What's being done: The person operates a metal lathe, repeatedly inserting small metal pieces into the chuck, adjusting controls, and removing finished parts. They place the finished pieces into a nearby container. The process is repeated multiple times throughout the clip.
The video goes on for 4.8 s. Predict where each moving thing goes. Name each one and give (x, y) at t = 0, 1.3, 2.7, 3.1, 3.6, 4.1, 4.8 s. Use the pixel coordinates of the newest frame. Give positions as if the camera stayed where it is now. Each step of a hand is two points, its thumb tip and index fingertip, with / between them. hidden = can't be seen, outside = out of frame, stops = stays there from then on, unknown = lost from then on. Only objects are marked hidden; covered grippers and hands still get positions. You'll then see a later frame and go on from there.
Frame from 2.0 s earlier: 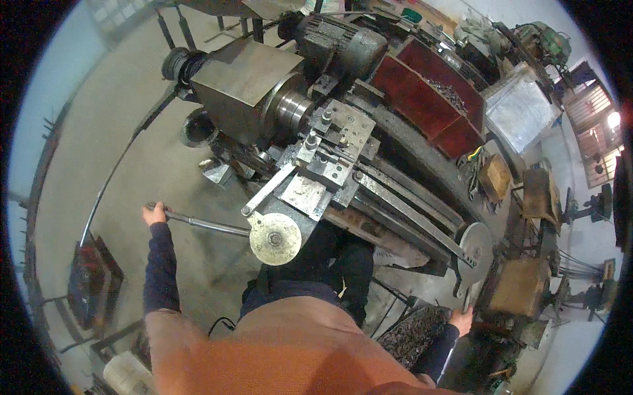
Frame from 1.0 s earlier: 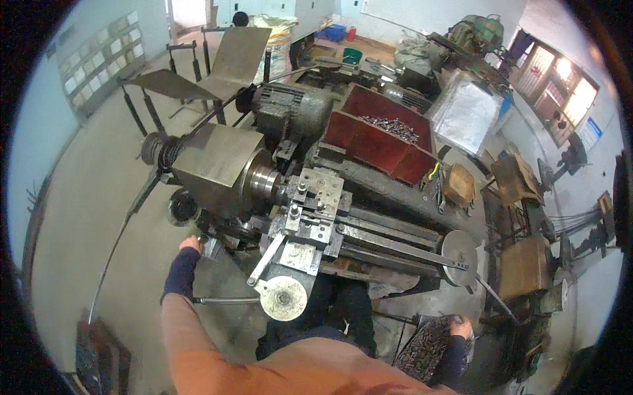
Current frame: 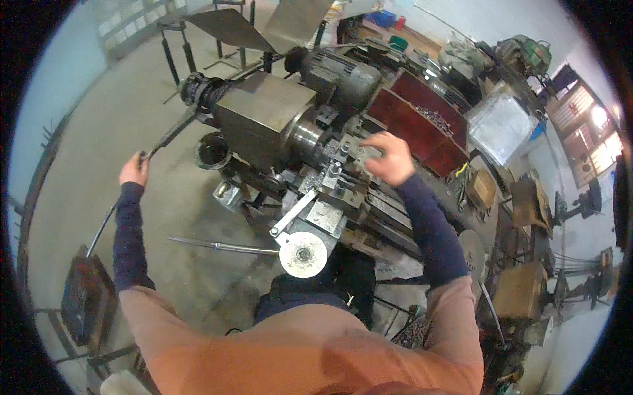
long steel collet lever: (136, 170) (151, 211) (151, 211) (148, 221) (130, 184) (120, 197) hidden
small cylindrical metal piece: hidden (323, 174) (322, 150) (320, 146) (328, 147) hidden hidden
left hand: (145, 159)/(141, 154) (313, 166)/(326, 181) (135, 213)/(129, 212) (142, 228)/(143, 236) (116, 203)/(116, 196) (123, 199)/(117, 196) (124, 196)/(120, 193)
right hand: (371, 161)/(365, 144) (330, 203)/(319, 185) (329, 151)/(329, 148) (329, 149)/(325, 143) (331, 148)/(336, 144) (331, 139)/(336, 134) (352, 129)/(354, 128)

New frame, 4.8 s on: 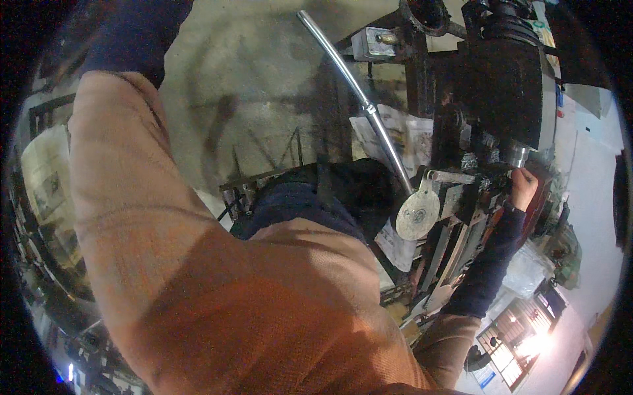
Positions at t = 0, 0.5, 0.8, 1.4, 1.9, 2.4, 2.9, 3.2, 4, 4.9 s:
short chrome lever with pale disc: (371, 112) (371, 112) (371, 112) (371, 112) (371, 112) (371, 112) (371, 112) (371, 112) (371, 112) (339, 91)
lathe carriage with tool slide: (480, 188) (480, 188) (480, 188) (480, 188) (480, 188) (480, 188) (480, 188) (480, 188) (480, 188) (470, 179)
left hand: outside outside outside outside outside outside outside outside (348, 26)/(349, 13) (291, 4)/outside
right hand: (516, 169)/(514, 167) (513, 164)/(513, 161) (512, 165)/(512, 160) (416, 313)/(425, 296) (227, 283)/(225, 288) (223, 297)/(222, 300) (226, 300)/(226, 301) (240, 301)/(242, 301) (367, 302)/(380, 293) (391, 315)/(399, 320)

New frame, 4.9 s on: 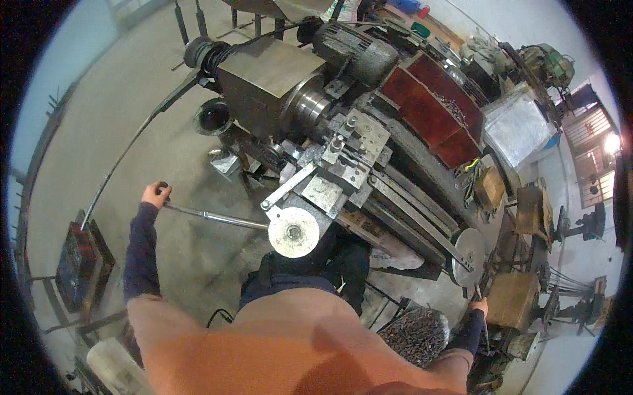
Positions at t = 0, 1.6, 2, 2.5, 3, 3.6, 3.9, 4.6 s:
short chrome lever with pale disc: (212, 216) (215, 213) (213, 212) (242, 180) (242, 181) (242, 183) (241, 173) (241, 173)
thin chrome lever with grey disc: (484, 316) (451, 324) (460, 318) (460, 320) (453, 319) hidden hidden (477, 327)
lathe carriage with tool slide: (348, 160) (349, 160) (346, 159) (355, 145) (352, 146) (355, 145) (357, 149) (357, 149)
left hand: (169, 190)/(166, 186) (162, 186)/(160, 186) (169, 186)/(170, 192) (219, 136)/(217, 137) (216, 136)/(215, 141) (224, 139)/(223, 144) (209, 139)/(209, 145) (235, 157)/(230, 159)
right hand: (471, 301)/(483, 296) (444, 327)/(453, 326) (457, 312)/(465, 310) (459, 313)/(463, 316) (448, 316)/(453, 321) (484, 292)/(484, 296) (478, 280)/(485, 281) (453, 313)/(461, 310)

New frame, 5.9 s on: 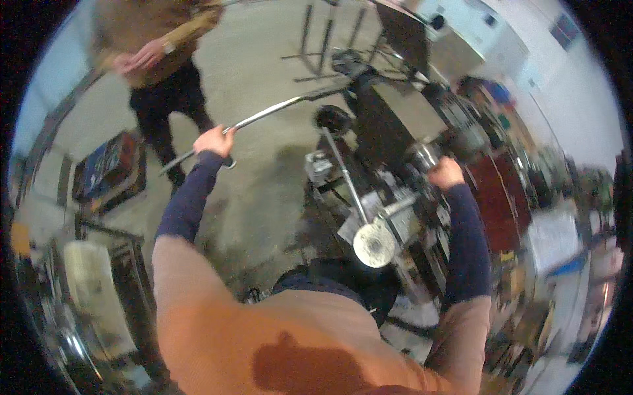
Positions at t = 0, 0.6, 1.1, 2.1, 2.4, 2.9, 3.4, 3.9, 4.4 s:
long steel collet lever: (252, 119) (265, 140) (284, 122) (280, 131) stops
small cylindrical metal piece: (431, 166) (431, 168) (500, 211) hidden hidden hidden hidden hidden hidden
left hand: (235, 128)/(222, 135) (248, 152)/(235, 163) (240, 148)/(225, 158) (315, 194)/(318, 180) (264, 274)/(265, 271) (265, 278)/(264, 280) (316, 211)/(315, 203) (388, 211)/(393, 200) (375, 190)/(372, 184)
right hand: (431, 171)/(437, 169) (431, 174)/(434, 173) (498, 216)/(499, 217) (443, 332)/(452, 321) (360, 362)/(358, 359) (343, 373)/(342, 372) (348, 371)/(347, 369) (401, 345)/(408, 334) (390, 342)/(395, 327)

